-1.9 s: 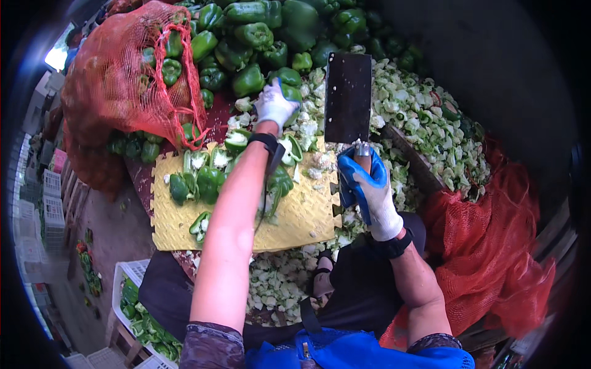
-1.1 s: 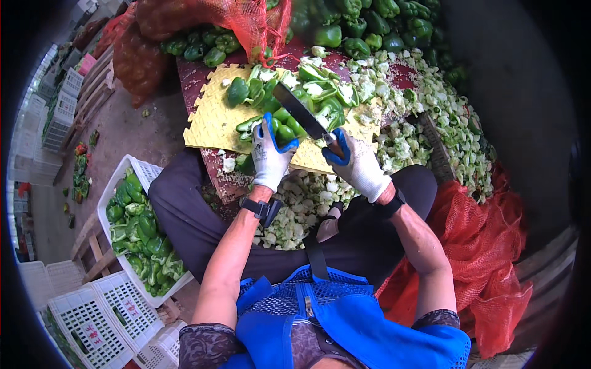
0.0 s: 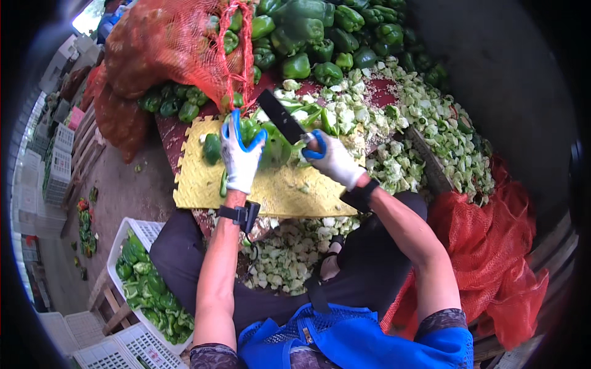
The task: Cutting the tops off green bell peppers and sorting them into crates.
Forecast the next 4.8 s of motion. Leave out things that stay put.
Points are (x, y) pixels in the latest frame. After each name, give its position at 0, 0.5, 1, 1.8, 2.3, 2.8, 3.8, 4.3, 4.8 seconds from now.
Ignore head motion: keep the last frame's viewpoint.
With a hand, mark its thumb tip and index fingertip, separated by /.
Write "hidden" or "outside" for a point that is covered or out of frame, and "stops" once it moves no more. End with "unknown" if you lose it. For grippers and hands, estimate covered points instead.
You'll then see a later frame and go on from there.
cleaver with wooden handle: (284, 120) (371, 95) (362, 89) (300, 170) (307, 166) (298, 178) (366, 105) (360, 111) (360, 111)
large green bell pepper: hidden hidden (276, 76) (300, 209) (293, 186) (295, 179) (291, 191) (264, 198) (267, 214)
left hand: (265, 132)/(238, 109) (297, 81)/(308, 59) (283, 94)/(273, 62) (293, 203)/(290, 192) (292, 195)/(277, 183) (291, 190)/(277, 181) (289, 194)/(265, 175) (246, 189)/(258, 156) (261, 190)/(266, 166)
right hand: (306, 152)/(314, 143) (373, 130)/(376, 134) (362, 131)/(367, 128) (330, 192)/(337, 182) (333, 190)/(341, 178) (341, 190)/(340, 178) (359, 114)/(369, 113) (293, 216)/(275, 179) (293, 217)/(266, 195)

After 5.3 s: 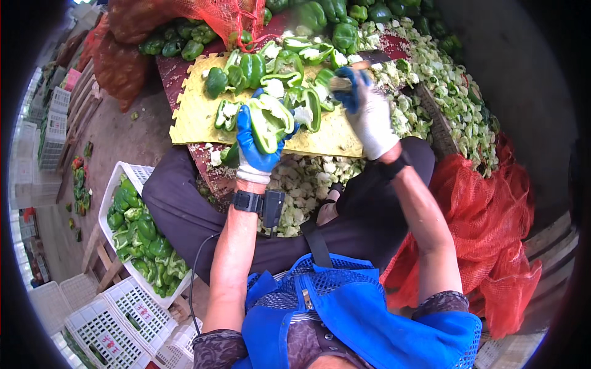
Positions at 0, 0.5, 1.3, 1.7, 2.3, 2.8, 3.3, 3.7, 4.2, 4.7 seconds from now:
large green bell pepper: (270, 123) (287, 135) (281, 125) (241, 101) (101, 205) (128, 191) stops
green bell pepper half: (304, 109) (304, 109) (304, 109) (304, 109) (304, 114) (264, 117) (256, 156) (279, 141) (275, 143) (278, 148)
left hand: (241, 108)/(263, 91) (278, 113)/(286, 92) (248, 110)/(271, 90) (269, 103)/(253, 72) (102, 191)/(98, 197) (130, 155)/(127, 143) (256, 128)/(264, 115) (253, 118)/(270, 108) (254, 120)/(279, 107) (257, 126)/(271, 109)
right hand: (336, 96)/(341, 72) (305, 121)/(305, 100) (327, 121)/(322, 107) (335, 101)/(338, 84) (320, 128)/(311, 107) (285, 133)/(278, 109) (283, 158)/(262, 134) (315, 128)/(310, 105) (294, 166)/(276, 151) (293, 135)/(294, 124)

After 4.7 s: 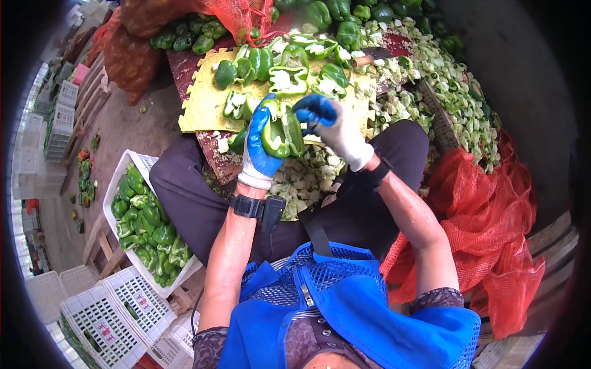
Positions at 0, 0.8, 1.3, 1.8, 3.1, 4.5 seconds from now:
green bell pepper half: (282, 131) (281, 137) (155, 155) (140, 186) hidden hidden
long green bell pepper half: (251, 108) (251, 108) (251, 108) (251, 108) (269, 110) (273, 133)
left hand: (263, 111)/(276, 97) (266, 119)/(274, 103) (156, 134)/(146, 125) (152, 188)/(138, 185) (265, 113)/(261, 96) (266, 112)/(271, 104)
right hand: (296, 118)/(297, 109) (319, 93)/(319, 78) (318, 103)/(305, 81) (289, 107)/(279, 90) (277, 136)/(274, 105) (284, 138)/(275, 114)

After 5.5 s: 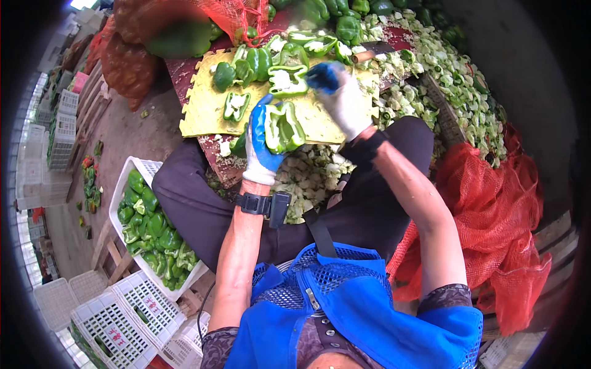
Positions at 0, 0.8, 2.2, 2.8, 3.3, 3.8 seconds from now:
long green bell pepper half: (284, 127) (146, 207) hidden hidden hidden hidden
dark green bell pepper half: (238, 146) (238, 146) (242, 139) (260, 129) (254, 117) (144, 211)
left hand: (269, 114)/(269, 98) (133, 191)/(127, 185) (211, 134)/(230, 113) (239, 133)/(240, 115) (252, 125)/(246, 103) (145, 215)/(131, 206)
right hand: (315, 89)/(309, 72) (295, 107)/(284, 89) (259, 141)/(248, 118) (261, 130)/(260, 123) (303, 91)/(305, 74) (273, 105)/(263, 91)

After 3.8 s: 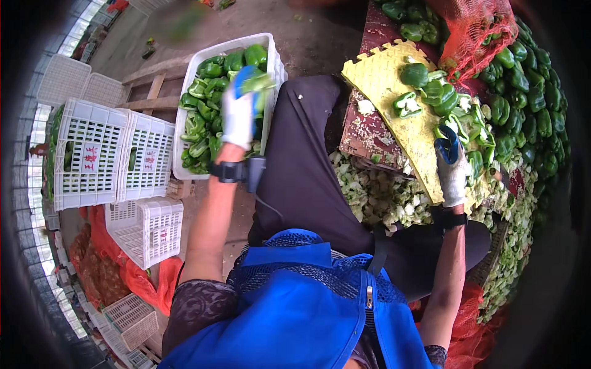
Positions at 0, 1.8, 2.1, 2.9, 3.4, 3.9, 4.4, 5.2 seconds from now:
small green bell pepper half: (406, 105) (390, 104) (412, 125) (419, 138) (408, 136) (379, 106) (186, 141) hidden
wide green bell pepper half: (452, 129) (452, 129) (452, 129) (452, 129) (452, 129) (442, 130) (447, 131) (412, 136)
left hand: (259, 90)/(255, 70) (401, 92)/(403, 81) (413, 124)/(412, 100) (420, 124)/(426, 122) (403, 110)/(415, 117) (389, 90)/(390, 82) (190, 136)/(177, 134) (417, 126)/(428, 122)
right hand: (440, 143)/(443, 127) (412, 110)/(410, 120) (406, 145)/(404, 147) (409, 157)/(417, 134) (439, 143)/(438, 136) (447, 140)/(456, 128) (441, 142)/(458, 125) (410, 169)/(423, 130)

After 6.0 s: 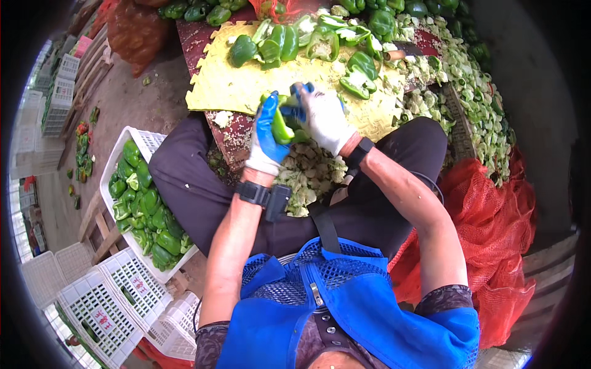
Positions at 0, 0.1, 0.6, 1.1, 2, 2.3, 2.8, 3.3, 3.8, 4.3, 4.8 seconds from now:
wide green bell pepper half: (282, 120) (282, 112) (275, 102) (271, 109) (208, 128) (130, 240) (162, 254) hidden hidden hidden hidden
left hand: (269, 97)/(278, 89) (251, 96)/(269, 82) (255, 83)/(263, 69) (240, 88)/(259, 72) (176, 114)/(201, 92) (119, 227)/(117, 219) (167, 243)/(151, 255) (129, 235)/(117, 235) (315, 96)/(307, 71) (343, 85)/(342, 62) (340, 49)/(368, 57)
right hand: (292, 108)/(296, 91) (315, 84)/(322, 57) (314, 84)/(313, 68) (294, 105)/(290, 89) (326, 69)/(320, 56) (347, 71)/(343, 56) (329, 74)/(323, 62) (382, 56)/(381, 44) (356, 81)/(362, 73) (360, 98)/(371, 70) (373, 90)/(369, 51)

